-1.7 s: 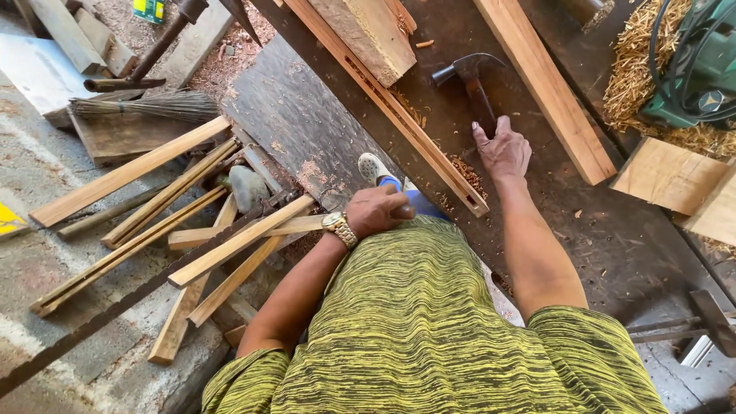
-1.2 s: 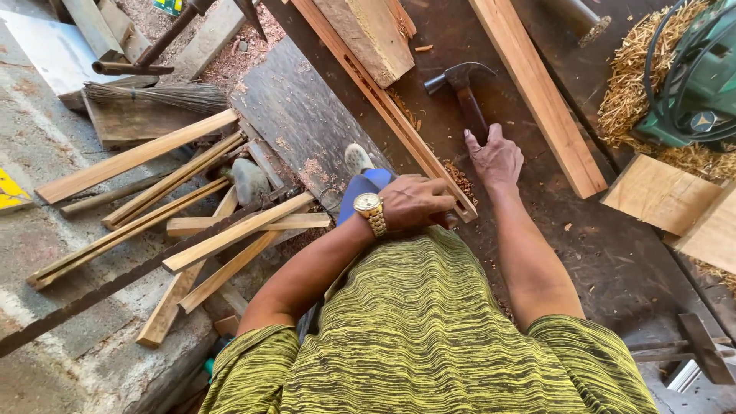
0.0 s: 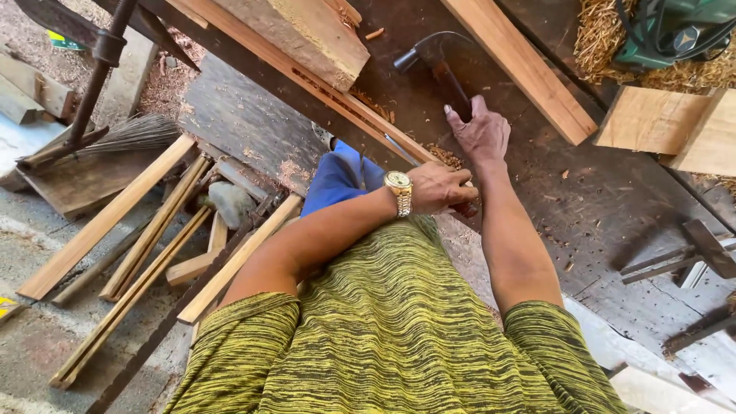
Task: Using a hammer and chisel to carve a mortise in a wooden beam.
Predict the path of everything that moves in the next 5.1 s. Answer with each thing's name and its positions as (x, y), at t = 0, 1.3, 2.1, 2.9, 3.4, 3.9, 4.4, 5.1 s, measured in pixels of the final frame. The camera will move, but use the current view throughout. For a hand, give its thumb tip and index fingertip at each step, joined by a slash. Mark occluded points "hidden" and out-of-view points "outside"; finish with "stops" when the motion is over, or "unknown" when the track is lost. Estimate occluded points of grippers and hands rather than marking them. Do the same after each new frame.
claw hammer with dark handle: (445, 76) (445, 76) (486, 180) (381, 227) (368, 248) (374, 238) (393, 265) (360, 222)
narrow chisel with dark red handle: (428, 175) (398, 152) (381, 149) (361, 153) (355, 149) (349, 155) (358, 153) (360, 153)
left hand: (459, 204)/(470, 197) (428, 186)/(432, 178) (412, 180)/(418, 166) (387, 184)/(398, 172) (385, 182)/(392, 169) (376, 184)/(380, 176) (389, 192)/(395, 183) (384, 185)/(400, 179)
right hand: (446, 108)/(472, 110) (449, 111)/(474, 115) (467, 186)/(478, 184) (377, 228)/(388, 228) (373, 238)/(382, 238) (372, 239)/(381, 239) (392, 259)/(404, 262) (359, 231)/(367, 231)

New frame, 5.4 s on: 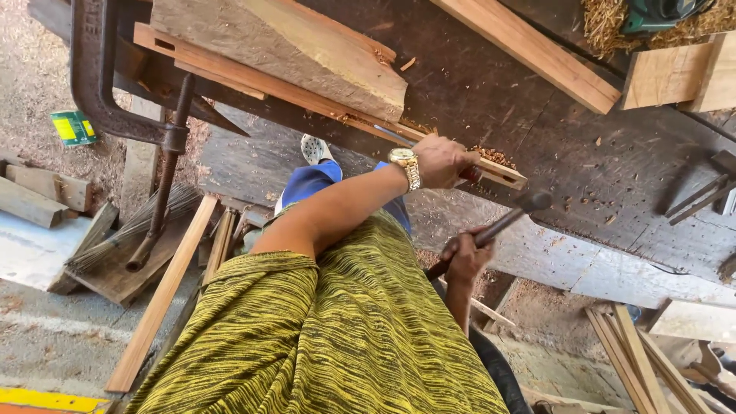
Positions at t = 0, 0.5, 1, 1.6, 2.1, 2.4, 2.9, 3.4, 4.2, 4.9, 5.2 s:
claw hammer with dark handle: (496, 229) (461, 207) (518, 240) (510, 235) (466, 209) (491, 222) (505, 225) (469, 201) (461, 186) (429, 189) (425, 188)
narrow chisel with dark red handle: (428, 153) (427, 151) (430, 152) (433, 149) (427, 148) (429, 145) (430, 146) (419, 140) (322, 232) (337, 272) (310, 220)
left hand: (463, 176)/(468, 166) (458, 174)/(455, 166) (464, 178)/(469, 172) (477, 174)/(472, 166) (462, 176)/(465, 160) (465, 167)/(466, 155) (467, 168)/(466, 159) (456, 166)/(461, 151) (318, 241)/(318, 236) (337, 284)/(330, 277) (312, 242)/(286, 214)
right hand: (457, 231)/(465, 230) (440, 225)/(449, 221) (482, 237)/(493, 238) (472, 232)/(482, 231) (442, 223)/(452, 220) (454, 224)/(462, 221) (468, 224)/(478, 225) (443, 217)/(454, 213) (446, 211)/(456, 205) (432, 204)/(440, 186) (448, 189)/(453, 181)

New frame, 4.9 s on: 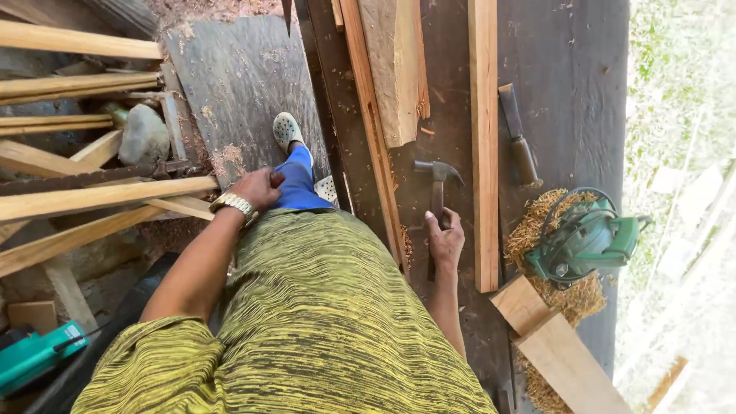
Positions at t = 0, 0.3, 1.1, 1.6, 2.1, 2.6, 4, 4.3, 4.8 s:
narrow chisel with dark red handle: (276, 178) (338, 123) (440, 37) (445, 70) stops
wide chisel with wooden handle: (519, 138) (519, 138) (519, 138) (519, 138) (525, 136) (511, 166) (271, 78) (249, 32) (303, 56)
left hand: (279, 188)/(274, 176) (336, 139)/(345, 97) (453, 63)/(467, 28) (335, 170)/(339, 163) (284, 179)/(285, 175) (310, 171)/(312, 166) (296, 87)/(286, 60) (279, 33)/outside (325, 69)/(314, 45)
right hand: (430, 212)/(442, 207) (442, 214)/(445, 212) (453, 213)/(450, 215) (516, 196)/(528, 192) (516, 179)/(537, 171) (506, 208)/(520, 192) (430, 211)/(443, 203) (426, 222)/(436, 220) (431, 215)/(439, 223)

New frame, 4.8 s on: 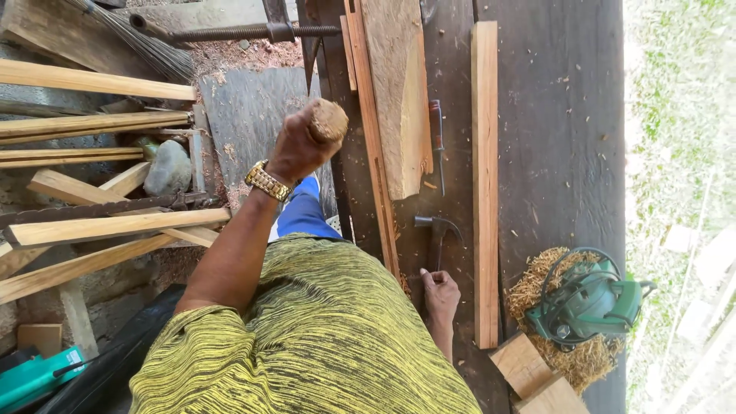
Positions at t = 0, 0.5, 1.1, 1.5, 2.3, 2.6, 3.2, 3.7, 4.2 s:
narrow chisel with dark red handle: (438, 143) (438, 143) (438, 143) (438, 143) (470, 149) (386, 99) (373, 133) (352, 155) (395, 84)
wide chisel with wooden handle: (325, 124) (381, 74) (536, 89) (548, 95) (531, 124) stops
left hand: (343, 135)/(335, 115) (385, 80)/(376, 45) (537, 71)/(519, 66) (528, 89)/(519, 61) (480, 119)/(472, 107) (394, 62)/(394, 67) (378, 135)/(380, 107) (361, 176)/(369, 164) (424, 88)/(411, 94)
right hand: (423, 270)/(430, 278) (424, 262)/(429, 276) (432, 248)/(437, 263) (439, 246)/(443, 260) (430, 256)/(435, 269) (427, 266)/(434, 278) (426, 272)/(444, 276) (426, 274)/(440, 272) (429, 275)/(432, 281)

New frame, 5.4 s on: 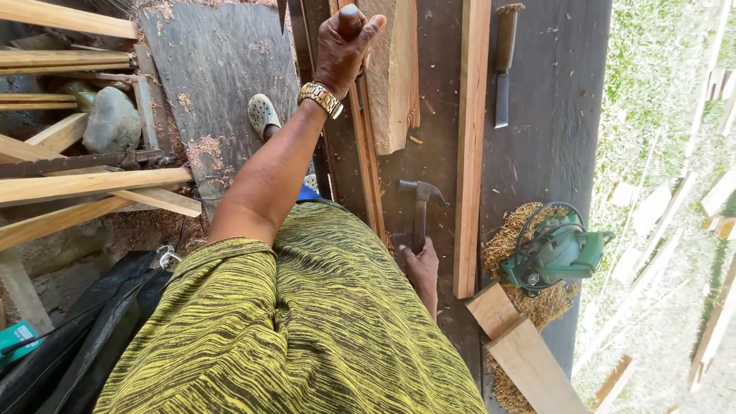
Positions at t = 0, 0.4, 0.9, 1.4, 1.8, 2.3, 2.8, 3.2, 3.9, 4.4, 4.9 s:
claw hammer with dark handle: (420, 219) (421, 221) (469, 190) (552, 83) (598, 70) (545, 54) (443, 74) (626, 44) (480, 65) (412, 103) (409, 101)
narrow chisel with dark red handle: (351, 32) (352, 30) (397, 51) (379, 46) (391, 58) (388, 55) (386, 57) (380, 57) (383, 61) (376, 80) (374, 83)
left hand: (380, 21)/(371, 34) (381, 19)/(373, 31) (425, 49)/(409, 56) (409, 41)/(393, 52) (420, 54)/(403, 59) (415, 52)/(401, 56) (411, 55)/(400, 55) (406, 56)/(392, 63) (411, 60)/(397, 63) (397, 62)/(392, 68) (400, 85)/(396, 85)
right hand: (403, 247)/(414, 243) (401, 248)/(411, 250) (439, 215)/(454, 213) (490, 133)/(521, 124) (507, 90)/(528, 92) (498, 93)/(533, 83) (441, 136)/(456, 116) (524, 64)/(556, 63) (461, 100)/(487, 96) (429, 145)/(441, 127) (432, 150)/(440, 130)

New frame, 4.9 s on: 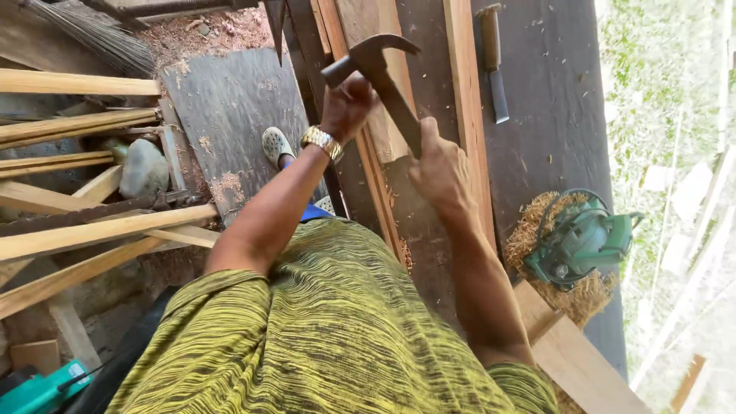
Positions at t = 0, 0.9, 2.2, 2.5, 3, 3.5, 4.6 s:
claw hammer with dark handle: (394, 103) (465, 160) (462, 143) (545, 79) (414, 80) (673, 49) (404, 89)
narrow chisel with dark red handle: (355, 92) (329, 57) (362, 50) (360, 53) (368, 63) (370, 63) (363, 79)
left hand: (380, 90)/(376, 91) (349, 30)/(342, 39) (385, 36)/(375, 47) (384, 44)/(371, 55) (390, 56)/(378, 63) (392, 57)/(378, 66) (375, 81)/(371, 85)
right hand: (419, 151)/(424, 130) (442, 194)/(455, 190) (442, 187)/(458, 187) (493, 117)/(528, 110) (436, 119)/(446, 96) outside/(619, 31) (412, 137)/(422, 123)

